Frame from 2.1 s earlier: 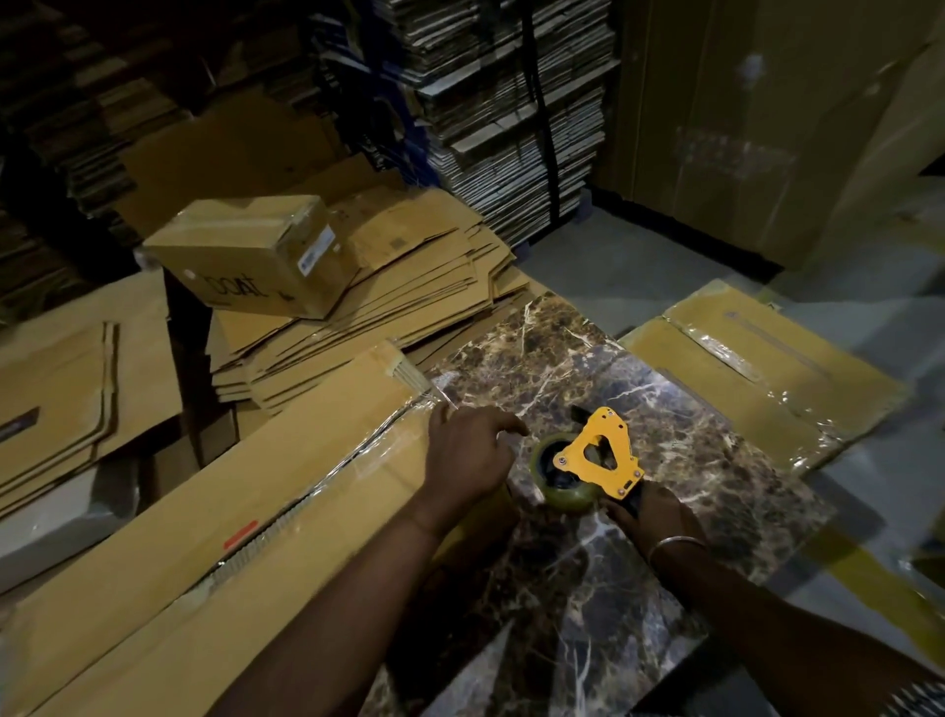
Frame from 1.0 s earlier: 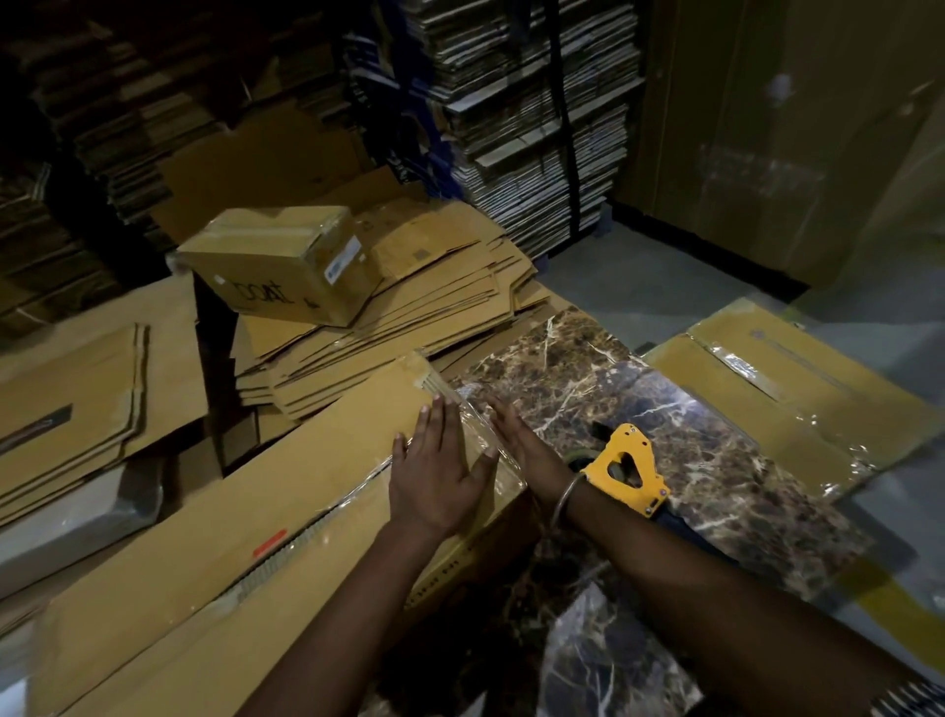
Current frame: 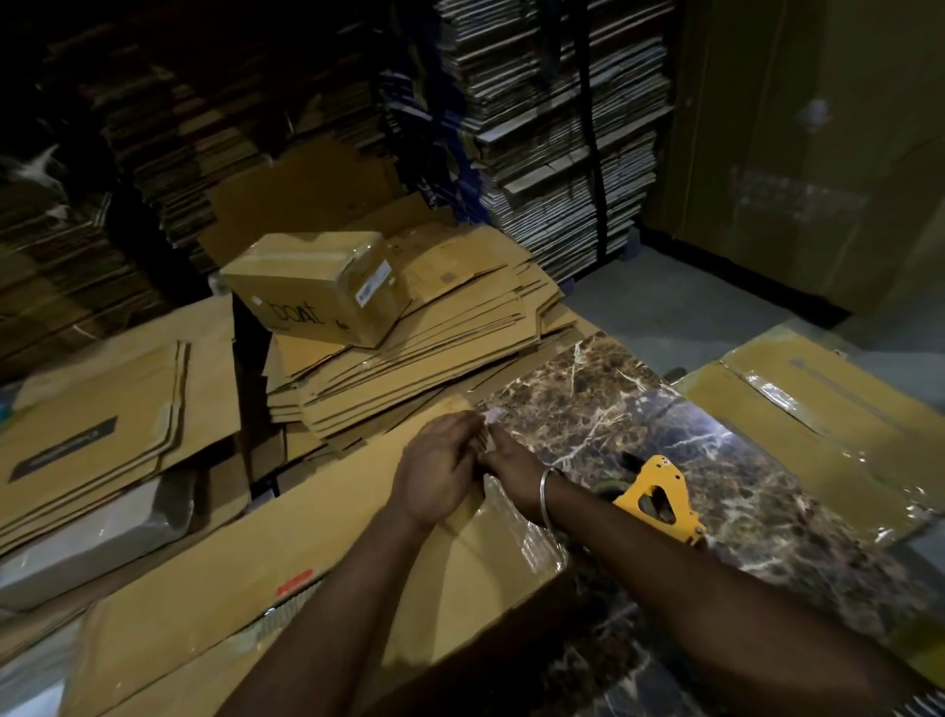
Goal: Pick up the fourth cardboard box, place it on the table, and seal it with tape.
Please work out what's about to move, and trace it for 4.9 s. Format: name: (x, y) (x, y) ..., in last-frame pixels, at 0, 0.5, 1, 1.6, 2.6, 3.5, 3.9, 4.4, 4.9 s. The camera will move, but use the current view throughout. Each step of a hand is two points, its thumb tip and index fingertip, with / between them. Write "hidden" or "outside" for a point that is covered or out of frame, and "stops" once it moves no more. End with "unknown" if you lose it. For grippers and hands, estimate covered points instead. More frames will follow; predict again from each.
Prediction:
taped cardboard box with red mark: (303, 591) (363, 560) (360, 561) (389, 591) (311, 614) (296, 635) (290, 645) (290, 652) (255, 682)
left hand: (475, 446)/(479, 420) (491, 422)/(479, 406) (470, 394)/(470, 401) (487, 421)/(477, 419) (429, 559)/(407, 508) (282, 657)/(247, 598) outside/(104, 679) outside outside
right hand: (476, 461)/(477, 428) (478, 462)/(474, 444) (478, 456)/(472, 446) (476, 458)/(470, 448) (475, 459)/(490, 417) (368, 564)/(407, 497) (348, 577)/(382, 512) outside/(200, 631) outside/(162, 669)

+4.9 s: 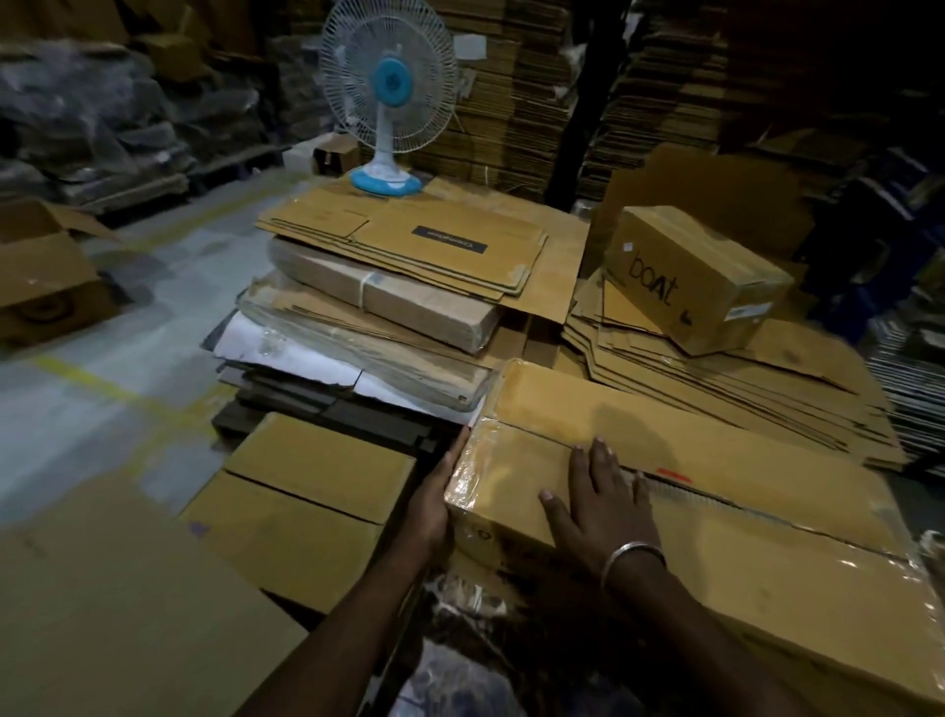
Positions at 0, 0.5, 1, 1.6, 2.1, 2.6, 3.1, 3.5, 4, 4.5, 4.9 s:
taped cardboard box with red mark: (687, 517) (693, 528) (695, 527) (693, 530) (691, 525) (689, 524) (689, 526) (689, 529) (688, 526) (629, 495) (658, 524)
left hand: (454, 452)/(473, 433) (464, 445)/(473, 429) (531, 397)/(508, 399) (501, 395)/(504, 388) (506, 395)/(511, 391) (515, 387)/(523, 377) (513, 416)/(524, 363) (525, 411)/(529, 401) (574, 415)/(562, 381) (525, 426)/(499, 415) (550, 528)/(493, 534)
right hand: (551, 490)/(579, 440) (500, 477)/(527, 425) (500, 474)/(528, 423) (499, 477)/(527, 424) (500, 476)/(527, 424) (500, 475)/(528, 422) (499, 474)/(528, 422) (543, 474)/(555, 458) (590, 499)/(620, 477) (593, 495)/(614, 480) (682, 494)/(687, 475)

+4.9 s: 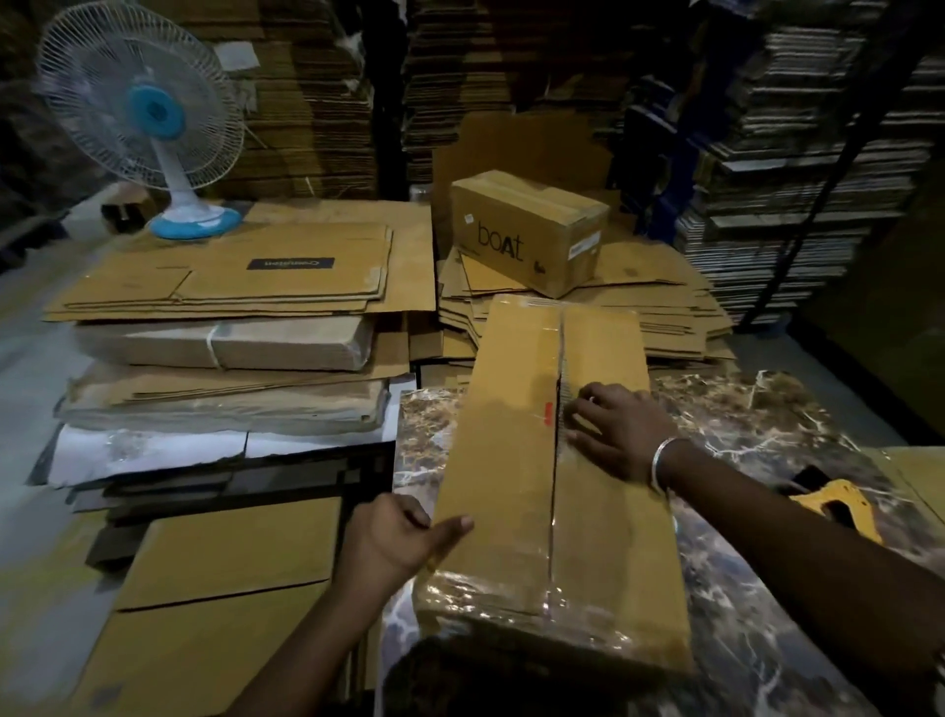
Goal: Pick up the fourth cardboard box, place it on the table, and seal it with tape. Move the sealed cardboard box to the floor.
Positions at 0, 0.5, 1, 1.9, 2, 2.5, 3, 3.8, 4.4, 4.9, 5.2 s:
taped cardboard box with red mark: (558, 466) (577, 468) (625, 456) outside outside outside outside outside outside outside outside
left hand: (468, 515)/(417, 546) (517, 438)/(486, 430) (553, 427)/(515, 425) outside outside outside outside outside outside outside outside
right hand: (569, 430)/(571, 411) (609, 454)/(663, 440) (638, 437)/(671, 472) outside outside outside outside outside outside outside outside

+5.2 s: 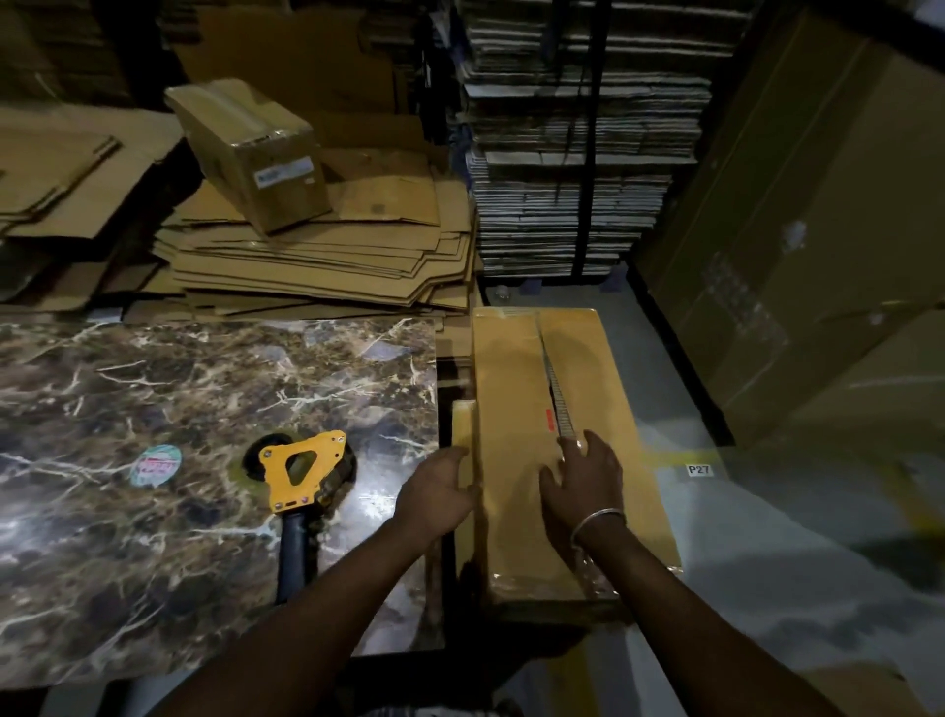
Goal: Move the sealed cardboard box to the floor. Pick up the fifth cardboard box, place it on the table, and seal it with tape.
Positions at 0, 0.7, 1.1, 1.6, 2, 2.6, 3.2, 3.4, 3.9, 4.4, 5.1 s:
taped cardboard box with red mark: (561, 444) (72, 439) stops
plain long cardboard box: hidden hidden outside outside outside outside outside outside outside (22, 433) (27, 429)
left hand: (485, 485)/(471, 453) (102, 424)/(105, 401) outside outside outside outside outside outside outside outside outside
right hand: (542, 472)/(561, 445) (132, 436)/(167, 426) outside outside outside outside outside outside outside/(69, 400) outside/(98, 400) (278, 498)/(317, 505)

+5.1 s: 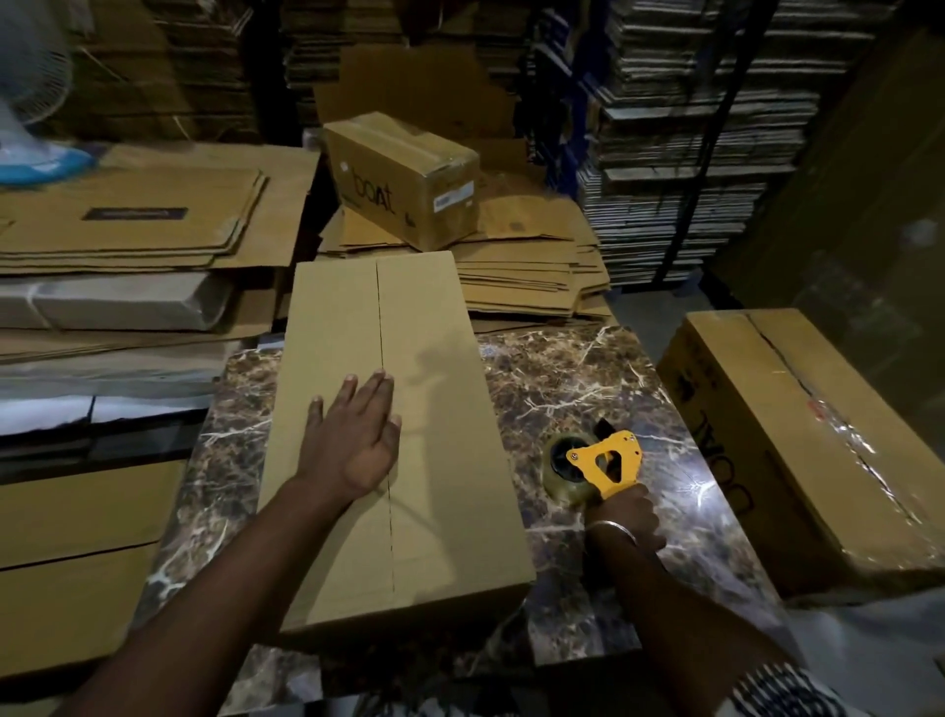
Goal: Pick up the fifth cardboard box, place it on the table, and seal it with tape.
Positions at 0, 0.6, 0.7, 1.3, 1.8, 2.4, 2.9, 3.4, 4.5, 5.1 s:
yellow and black tape dispenser: (602, 467) (584, 440) (572, 413) (473, 275) (416, 305) (424, 300) (415, 305) (400, 279) (379, 251) (370, 248)
plain long cardboard box: (390, 441) (391, 438) (392, 443) (403, 447) (403, 447) (403, 447) (403, 447) (403, 447) (407, 394) (410, 394)
left hand: (395, 412)/(386, 372) (430, 441)/(405, 379) (431, 440)/(405, 378) (416, 417)/(408, 393) (319, 310)/(383, 350) (360, 326)/(386, 334) (357, 337)/(365, 340) (365, 284)/(365, 291) (373, 249)/(364, 252) (371, 261)/(364, 265)
right hand: (599, 494)/(636, 499) (575, 463)/(582, 484) (560, 437)/(560, 460) (503, 286)/(462, 336) (443, 325)/(406, 379) (438, 318)/(411, 378) (444, 329)/(406, 384) (426, 302)/(392, 349) (396, 260)/(363, 300) (390, 257)/(358, 304)

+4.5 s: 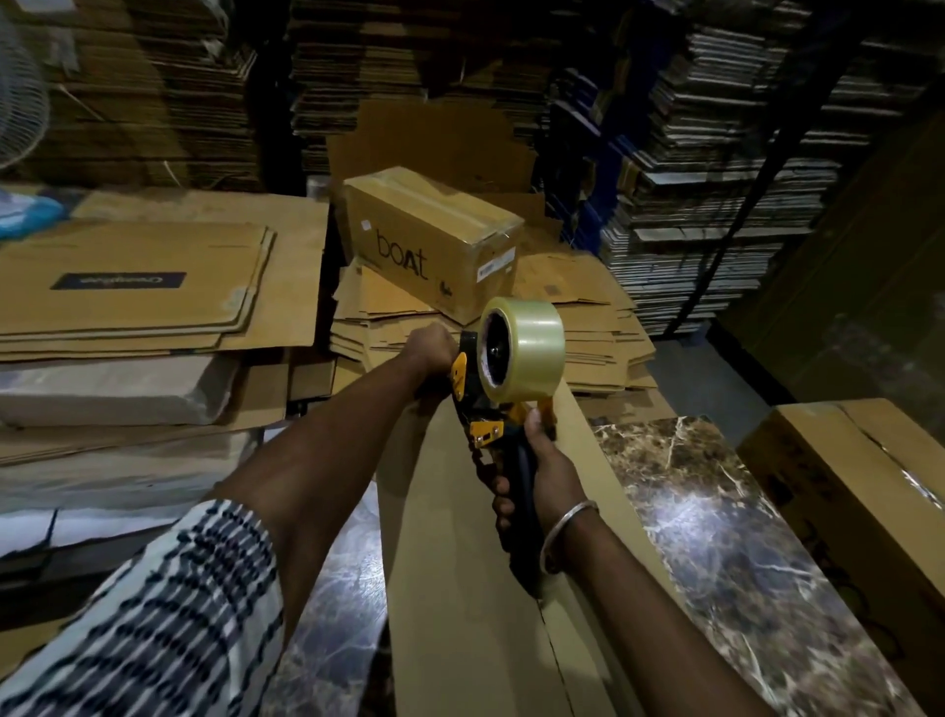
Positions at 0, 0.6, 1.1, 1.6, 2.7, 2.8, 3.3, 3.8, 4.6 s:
yellow and black tape dispenser: (508, 392) (499, 391) (531, 468) (522, 462) (539, 508) (542, 496) (536, 451) (572, 524) (582, 520)
plain long cardboard box: (499, 540) (503, 540) (524, 567) (526, 561) (532, 561) (533, 552) (518, 510) (519, 508) (501, 477)
left hand: (452, 355)/(447, 363) (451, 371)/(447, 379) (480, 368)/(464, 373) (485, 417)/(497, 384) (496, 464)/(503, 425) (494, 457)/(503, 417) (486, 414)/(488, 380) (531, 454)/(524, 407) (507, 439)/(509, 393)
right hand: (532, 405)/(484, 455) (525, 402)/(484, 467) (561, 487)/(524, 570) (551, 481)/(503, 548) (575, 527)/(544, 613) (576, 515)/(552, 609) (566, 466)/(558, 553) (610, 552)/(582, 639) (619, 543)/(588, 619)

